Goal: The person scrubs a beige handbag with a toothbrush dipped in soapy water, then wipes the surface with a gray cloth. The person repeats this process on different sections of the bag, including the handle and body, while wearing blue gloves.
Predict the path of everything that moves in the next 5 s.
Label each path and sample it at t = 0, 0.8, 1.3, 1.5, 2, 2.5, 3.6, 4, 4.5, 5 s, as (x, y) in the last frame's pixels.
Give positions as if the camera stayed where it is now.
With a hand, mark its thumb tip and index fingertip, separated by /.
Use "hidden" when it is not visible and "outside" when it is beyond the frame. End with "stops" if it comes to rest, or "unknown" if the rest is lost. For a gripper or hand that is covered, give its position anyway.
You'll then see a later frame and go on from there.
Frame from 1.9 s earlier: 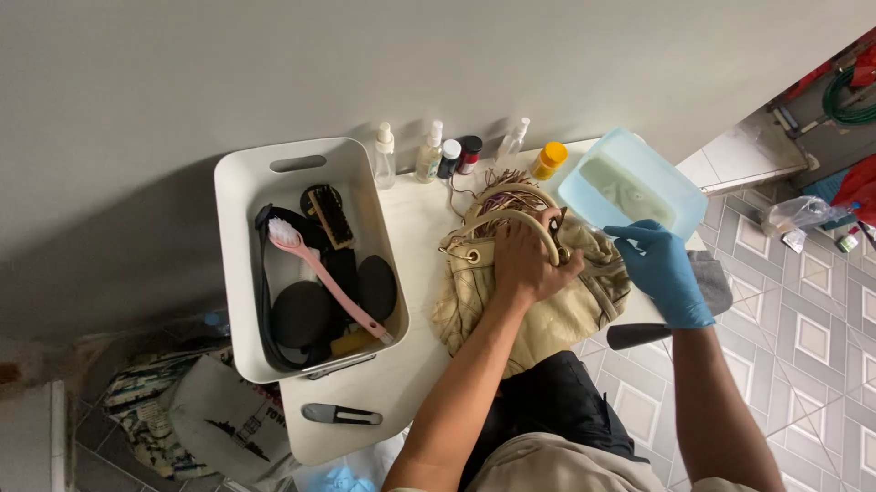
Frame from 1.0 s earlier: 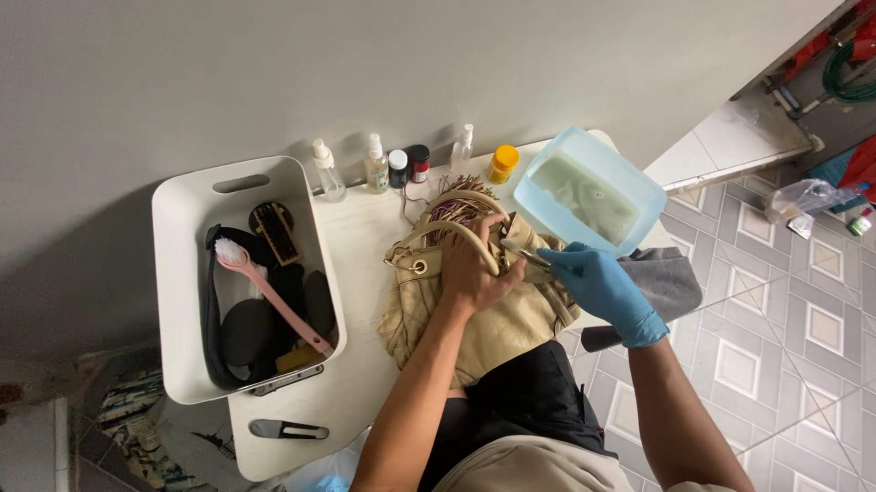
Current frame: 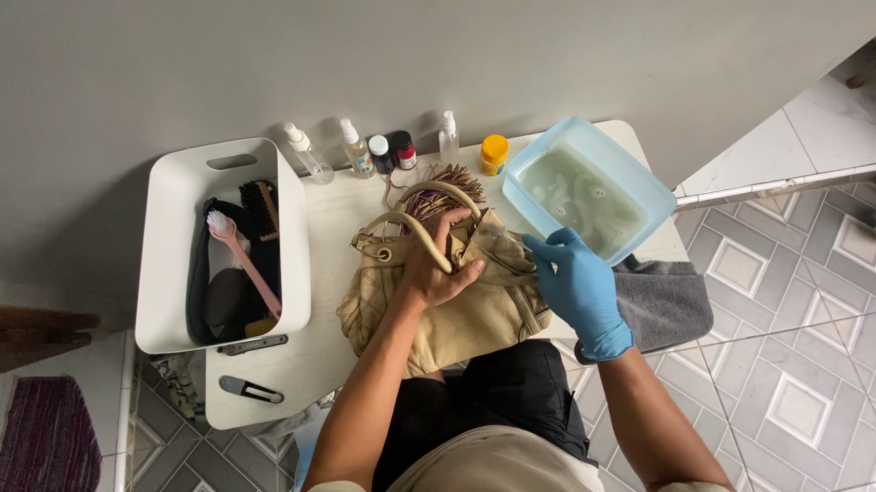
clear toothbrush: (527, 242) (511, 263) (511, 266) (507, 262) (509, 267) (504, 268) (510, 262) (506, 273) (508, 267) (512, 264)
right hand: (539, 259)/(521, 241) (533, 285)/(516, 267) (528, 285)/(511, 264) (525, 281)/(509, 260) (521, 285)/(508, 266) (517, 287)/(503, 273) (530, 280)/(517, 261) (522, 294)/(509, 276) (526, 290)/(516, 273) (525, 285)/(517, 267)

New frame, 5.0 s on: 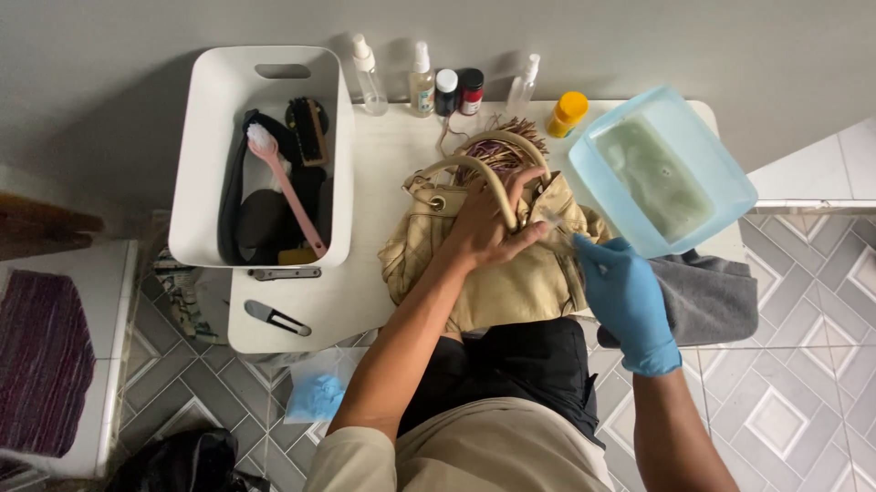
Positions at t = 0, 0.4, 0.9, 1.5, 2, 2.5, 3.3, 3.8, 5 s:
clear toothbrush: (571, 235) (570, 238) (575, 229) (571, 230) (571, 228) (562, 232) (575, 219) stops
right hand: (581, 259)/(575, 238) (582, 260)/(573, 235) (589, 252)/(580, 230) (586, 252)/(577, 234) (584, 248)/(576, 231) (573, 257)/(563, 235) (595, 237)/(584, 214) (594, 233)/(585, 212) (590, 231)/(579, 211)

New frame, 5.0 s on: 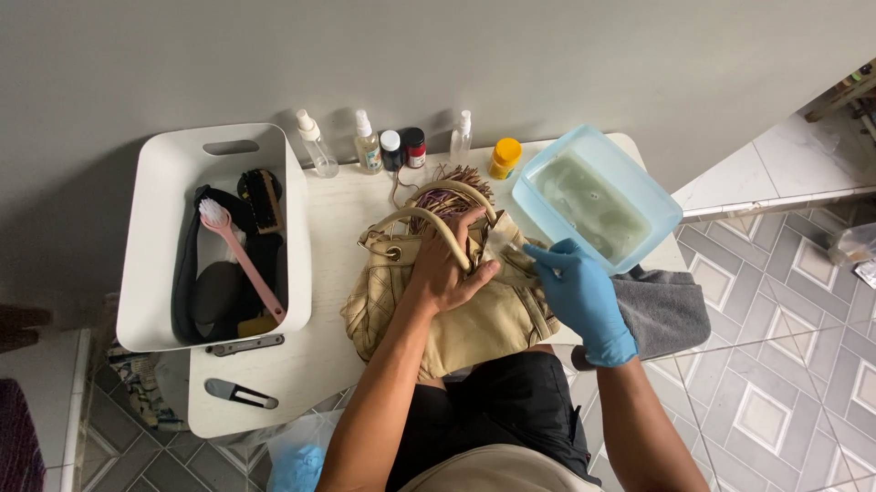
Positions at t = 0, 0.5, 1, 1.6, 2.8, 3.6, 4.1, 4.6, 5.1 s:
clear toothbrush: (521, 249) (531, 250) (523, 274) (523, 276) (528, 266) (538, 271) (525, 283) (522, 279) (515, 272)
right hand: (540, 264)/(527, 247) (546, 267)/(535, 247) (541, 299)/(528, 278) (539, 298)/(525, 277) (554, 284)/(539, 265) (565, 294)/(553, 271) (546, 313)/(532, 286) (541, 307)/(527, 283) (530, 298)/(516, 275)

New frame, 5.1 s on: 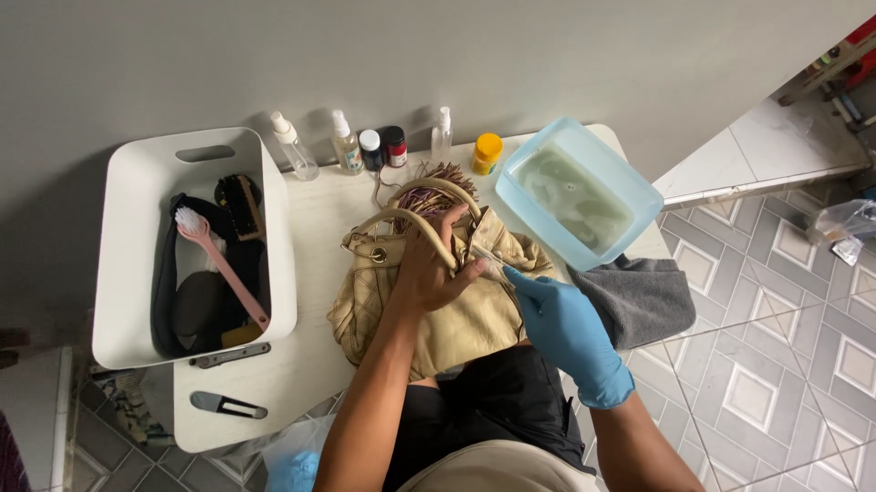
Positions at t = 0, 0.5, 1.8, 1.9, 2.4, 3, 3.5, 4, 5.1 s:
clear toothbrush: (502, 268) (512, 268) (519, 237) (507, 248) (511, 243) (554, 176) (535, 166) stops
right hand: (519, 293)/(503, 270) (526, 292)/(509, 266) (537, 252)/(522, 234) (531, 263)/(514, 246) (534, 261)/(517, 240) (570, 197)/(564, 176) (580, 194)/(595, 147) (651, 345)/(618, 350) (721, 315)/(719, 321)

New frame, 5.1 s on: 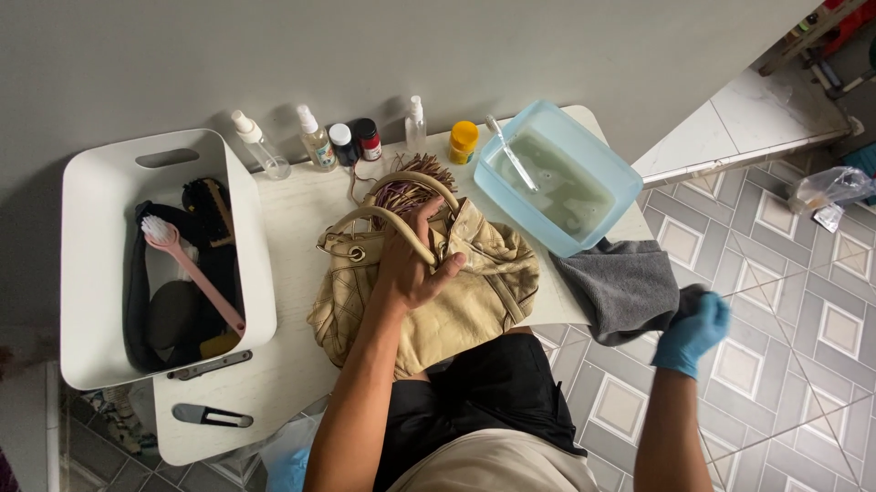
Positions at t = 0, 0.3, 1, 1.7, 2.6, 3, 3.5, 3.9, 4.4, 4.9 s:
beige handbag: (426, 287) (425, 286) (408, 292) (410, 289) (408, 287) (407, 287) (413, 287) (427, 283) (424, 296) (416, 281)
gray cloth: (624, 288) (663, 298) (541, 284) (536, 288) (531, 286) (530, 280) (538, 292) (647, 322) (597, 318) (597, 318)
left hand: (461, 257)/(443, 202) (462, 254)/(443, 200) (459, 264)/(444, 197) (465, 260)/(443, 200) (461, 253)/(447, 196) (461, 253)/(446, 198) (466, 260)/(446, 198) (469, 251)/(430, 201) (471, 208)/(440, 234) (370, 207)/(372, 245)
right hand: (703, 294)/(701, 300) (687, 341)/(681, 317) (476, 236)/(465, 210) (522, 213)/(510, 203) (502, 241)/(487, 235) (497, 245)/(483, 248) (595, 280)/(578, 284) (752, 312)/(732, 312) (722, 295)/(725, 271) (481, 307)/(471, 279)

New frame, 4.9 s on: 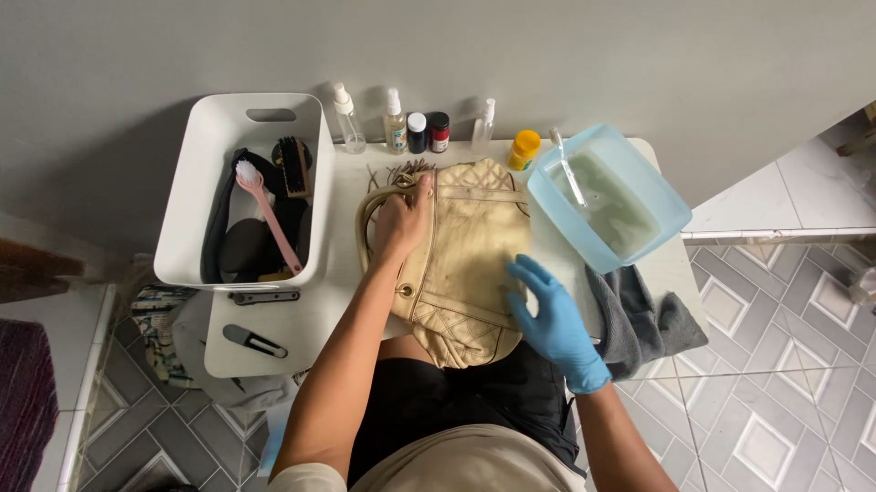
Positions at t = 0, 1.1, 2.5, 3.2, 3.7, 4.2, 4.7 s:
clear toothbrush: (569, 169) (585, 146) (619, 152) (628, 180) (470, 237) (498, 247) (467, 292)
left hand: (431, 181)/(422, 220) (421, 184)/(416, 207) (419, 187)/(418, 209) stops
right hand: (512, 293)/(507, 266) (586, 157)/(588, 144) (628, 169)/(627, 155) (649, 193)/(634, 184) (485, 248)/(473, 240) (504, 258)/(495, 251) (479, 299)/(464, 288)

